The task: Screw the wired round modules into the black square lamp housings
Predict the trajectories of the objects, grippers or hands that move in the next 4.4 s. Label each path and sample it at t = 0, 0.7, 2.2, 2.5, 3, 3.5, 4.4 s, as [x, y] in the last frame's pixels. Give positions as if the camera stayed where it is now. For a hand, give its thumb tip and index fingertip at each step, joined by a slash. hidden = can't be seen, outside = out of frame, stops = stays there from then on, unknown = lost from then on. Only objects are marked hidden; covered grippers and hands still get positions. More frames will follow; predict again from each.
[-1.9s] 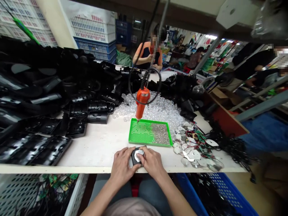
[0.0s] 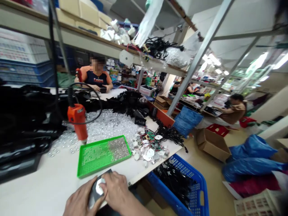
black square lamp housing: [100, 188] [102, 187] [107, 187] [107, 187] [103, 184] [99, 189] [98, 192]
wired round module with black cord: [101, 186] [132, 172] hidden hidden hidden hidden hidden
green screw tray: [104, 155] [104, 155] [104, 155] [104, 155] [104, 155] [105, 155] [90, 163]
left hand: [99, 194]/[97, 179] [101, 202]/[98, 185] unknown
right hand: [101, 185]/[102, 180] [132, 168]/[129, 166] unknown

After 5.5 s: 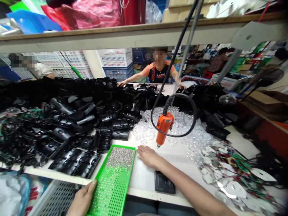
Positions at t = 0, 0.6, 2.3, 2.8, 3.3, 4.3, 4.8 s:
green screw tray: [113, 179] [136, 164] [153, 152] stops
clear plastic lens: hidden hidden hidden [164, 129] [173, 174] [164, 179] [171, 174]
left hand: [95, 180]/[99, 182] [124, 178]/[126, 175] [153, 166]/[153, 165] [164, 190]/[166, 184] [168, 176]/[169, 170] [160, 187]/[161, 180] unknown
right hand: [139, 154]/[137, 150] [151, 157]/[146, 154] [159, 139]/[158, 139] [161, 130]/[160, 130] [177, 172]/[175, 169] [166, 191]/[164, 179] [234, 184]/[226, 177]

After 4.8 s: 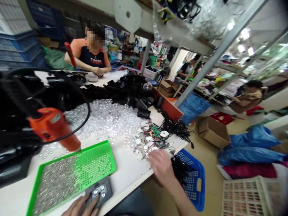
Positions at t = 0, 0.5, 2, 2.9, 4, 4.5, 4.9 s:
wired round module with black cord: [164, 134] [164, 134] [165, 129] [161, 128] [164, 137] [164, 138] [153, 133]
right hand: [151, 159]/[146, 156] [163, 125]/[164, 122] [178, 101]/[174, 99] [185, 96]/[182, 93] [193, 90]/[190, 87] [193, 93]/[191, 89] [180, 106]/[176, 102]

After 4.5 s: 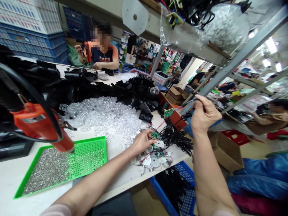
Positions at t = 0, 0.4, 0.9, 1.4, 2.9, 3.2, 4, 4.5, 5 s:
black square lamp housing: hidden [77, 189] [77, 189] [77, 189] [83, 189] [85, 190] stops
wired round module with black cord: [158, 143] [147, 136] [122, 149] [91, 197] [91, 188] [91, 188] [91, 187] [92, 188] [97, 185]
left hand: [156, 142]/[155, 134] [148, 137]/[150, 137] [116, 150]/[116, 152] [80, 195]/[83, 186] [79, 201]/[77, 185] [81, 192]/[79, 183] stops
right hand: [196, 101]/[195, 97] [180, 112]/[177, 108] [152, 145]/[151, 133] [99, 201]/[89, 199] [92, 197]/[88, 188] [91, 196]/[88, 188] [95, 199]/[95, 201] [96, 207]/[94, 207] outside

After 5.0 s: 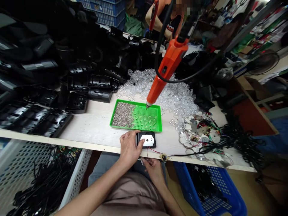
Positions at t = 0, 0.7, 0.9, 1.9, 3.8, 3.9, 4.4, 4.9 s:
black square lamp housing: [147, 140] [140, 141] [139, 140] [143, 140] stops
wired round module with black cord: [147, 140] [141, 141] [139, 141] [143, 140] stops
orange electric screwdriver: [166, 71] [166, 71] [166, 71] [170, 76] [181, 122] [179, 122] [185, 134] [180, 113]
left hand: [142, 139]/[140, 132] [136, 139]/[135, 132] [135, 139]/[136, 132] [143, 141]/[143, 135] stops
right hand: [143, 158]/[141, 160] [149, 142]/[143, 137] [144, 142]/[138, 139] [149, 88]/[150, 84] [168, 129]/[159, 114] [167, 129]/[158, 115] [166, 131]/[156, 124] [173, 119]/[159, 113]

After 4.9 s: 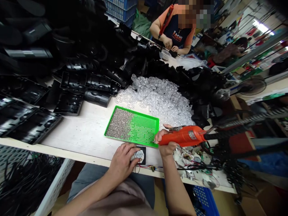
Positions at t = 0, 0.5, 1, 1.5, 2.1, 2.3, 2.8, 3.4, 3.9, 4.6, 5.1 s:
orange electric screwdriver: [182, 137] [212, 148] [182, 159] [187, 171] [183, 136] [183, 138] [182, 139] [185, 152] [167, 152] [220, 151] [179, 137]
left hand: [137, 156]/[140, 150] [138, 157]/[140, 150] [138, 157]/[140, 151] [138, 158]/[140, 151] [138, 157]/[140, 150] [138, 157]/[140, 151] [138, 157]/[140, 151] [139, 158]/[137, 145] stops
right hand: [176, 146]/[160, 131] [199, 159]/[177, 130] [174, 170]/[159, 144] [177, 176]/[156, 150] [175, 143]/[164, 129] [174, 144]/[166, 129] [173, 145]/[165, 130] [178, 166]/[156, 135] [152, 171]/[139, 147] [204, 161]/[180, 131] [173, 146]/[159, 130]

